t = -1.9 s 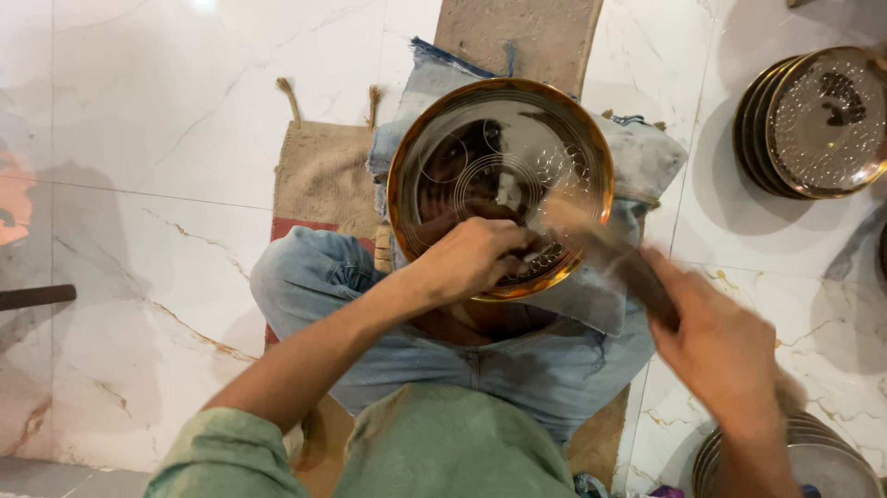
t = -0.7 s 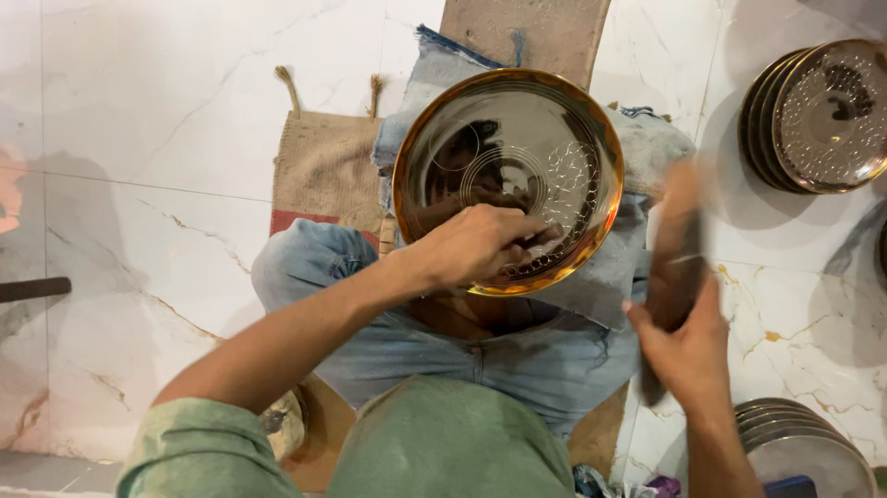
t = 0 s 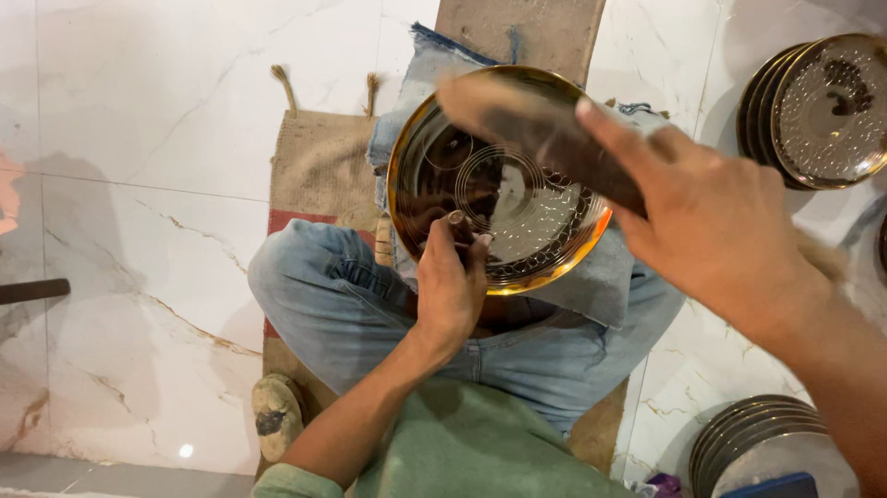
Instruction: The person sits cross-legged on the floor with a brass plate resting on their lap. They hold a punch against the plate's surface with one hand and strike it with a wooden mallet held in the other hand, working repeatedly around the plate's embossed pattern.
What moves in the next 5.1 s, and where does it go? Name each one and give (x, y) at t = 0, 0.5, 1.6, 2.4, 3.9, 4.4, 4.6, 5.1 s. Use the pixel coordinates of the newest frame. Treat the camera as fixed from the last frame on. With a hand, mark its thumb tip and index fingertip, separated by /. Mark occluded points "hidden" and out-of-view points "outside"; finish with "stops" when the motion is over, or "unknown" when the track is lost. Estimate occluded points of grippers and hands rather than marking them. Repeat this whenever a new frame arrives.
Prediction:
wooden mallet stick: (624, 173) (631, 191) (638, 320) (635, 193) (663, 291) (644, 325) (726, 330) (669, 228)
small metal punch: (462, 231) (486, 217) (556, 248) (496, 213) (548, 249) (556, 234) (564, 239) (525, 207)
left hand: (485, 238)/(460, 220) (496, 239)/(489, 216) (539, 267)/(572, 241) (494, 237)/(495, 214) (534, 268)/(556, 244) (543, 255)/(573, 222) (540, 256)/(578, 233) (527, 229)/(533, 201)
right hand: (607, 204)/(591, 111) (623, 217)/(587, 132) (600, 344)/(670, 310) (661, 251)/(626, 171) (615, 320)/(654, 268) (602, 344)/(665, 306) (650, 326)/(741, 310) (663, 274)/(674, 197)

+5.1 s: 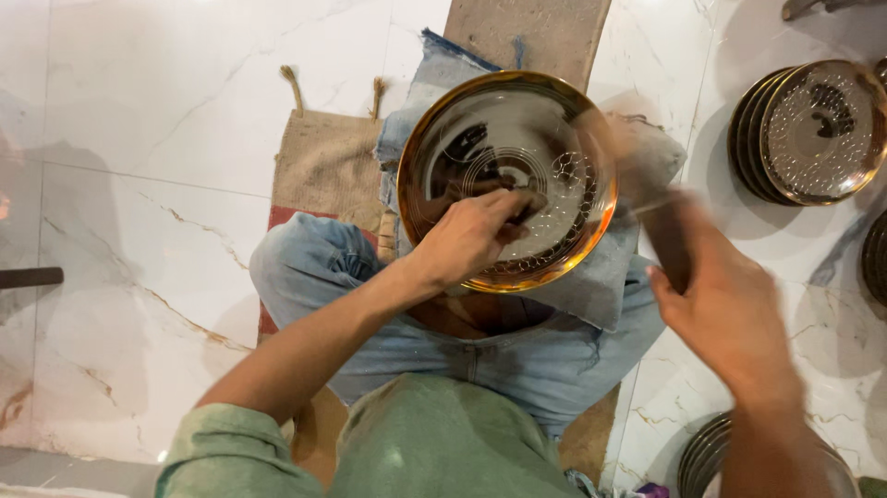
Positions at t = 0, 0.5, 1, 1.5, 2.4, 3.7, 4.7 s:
wooden mallet stick: (663, 235) (649, 219) (650, 207) (692, 269) (681, 288) (628, 211) (657, 213)
small metal punch: (524, 210) (459, 229) (468, 221) (522, 216) (559, 227) (461, 221) (518, 209)
left hand: (526, 232)/(532, 204) (486, 230)/(471, 225) (489, 223)/(472, 219) (524, 236)/(535, 203) (533, 238)/(570, 220) (487, 221)/(468, 214) (524, 230)/(521, 208)
right hand: (656, 279)/(668, 205) (647, 223)/(564, 157) (609, 230)/(546, 144) (659, 273)/(673, 195) (618, 310)/(678, 270) (609, 201)/(523, 156) (670, 260)/(653, 182)

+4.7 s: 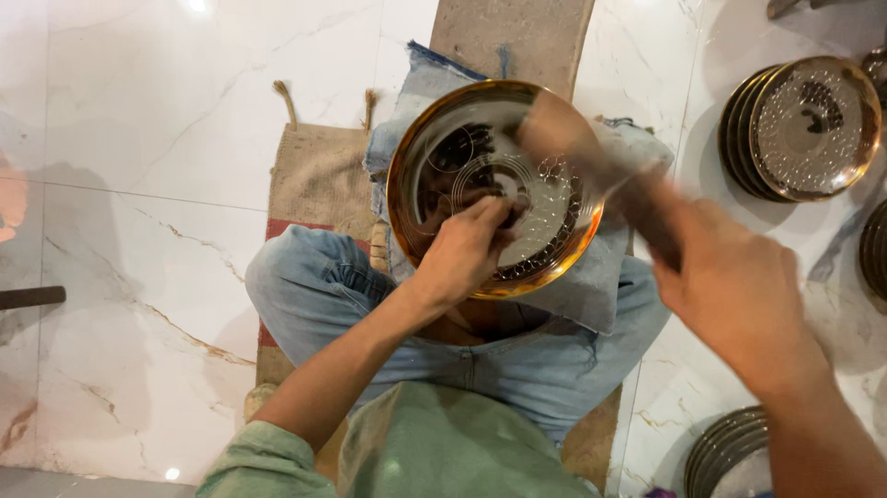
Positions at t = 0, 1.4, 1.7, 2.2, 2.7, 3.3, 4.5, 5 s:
wooden mallet stick: (644, 214) (593, 367) (662, 340) (646, 252) (647, 267) (567, 404) stops
small metal punch: (510, 214) (561, 246) (548, 237) (513, 207) (367, 166) (395, 211) (339, 284) (298, 250)
left hand: (517, 235)/(513, 213) (536, 267)/(572, 254) (522, 253)/(557, 235) (504, 228)/(523, 197) (395, 167)/(383, 155) (397, 219)/(392, 212) (342, 287)/(334, 268) (312, 247)/(311, 239)
right hand: (662, 260)/(641, 183) (558, 380)/(624, 349) (591, 346)/(688, 322) (630, 275)/(644, 186) (614, 294)/(684, 227) (586, 260)/(611, 229) (569, 227)/(572, 205) (586, 233)/(596, 208)

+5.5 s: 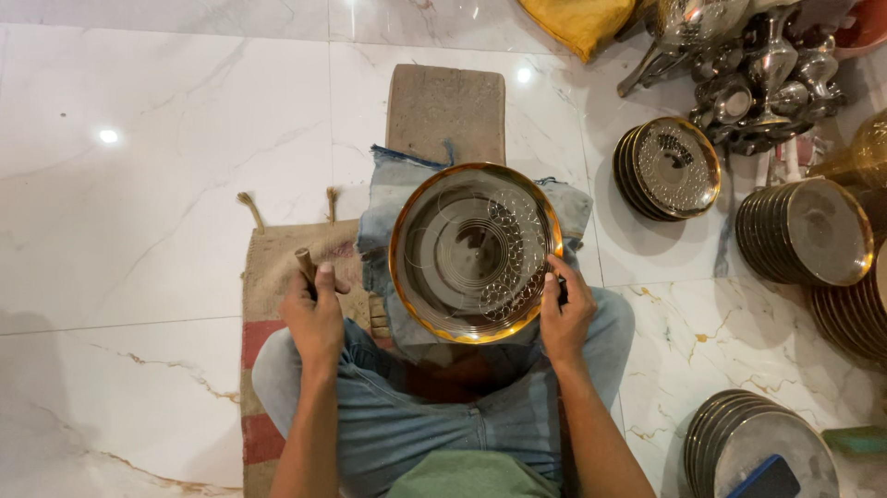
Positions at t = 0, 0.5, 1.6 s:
wooden mallet stick: (568, 443) (568, 443) (706, 317)
small metal punch: (308, 270) (335, 261) (478, 257)
left hand: (324, 255)/(333, 270) (349, 265)/(340, 241) (493, 278)/(482, 239)
right hand: (548, 271)/(550, 252) (550, 251)/(556, 232) (611, 333)/(662, 309)

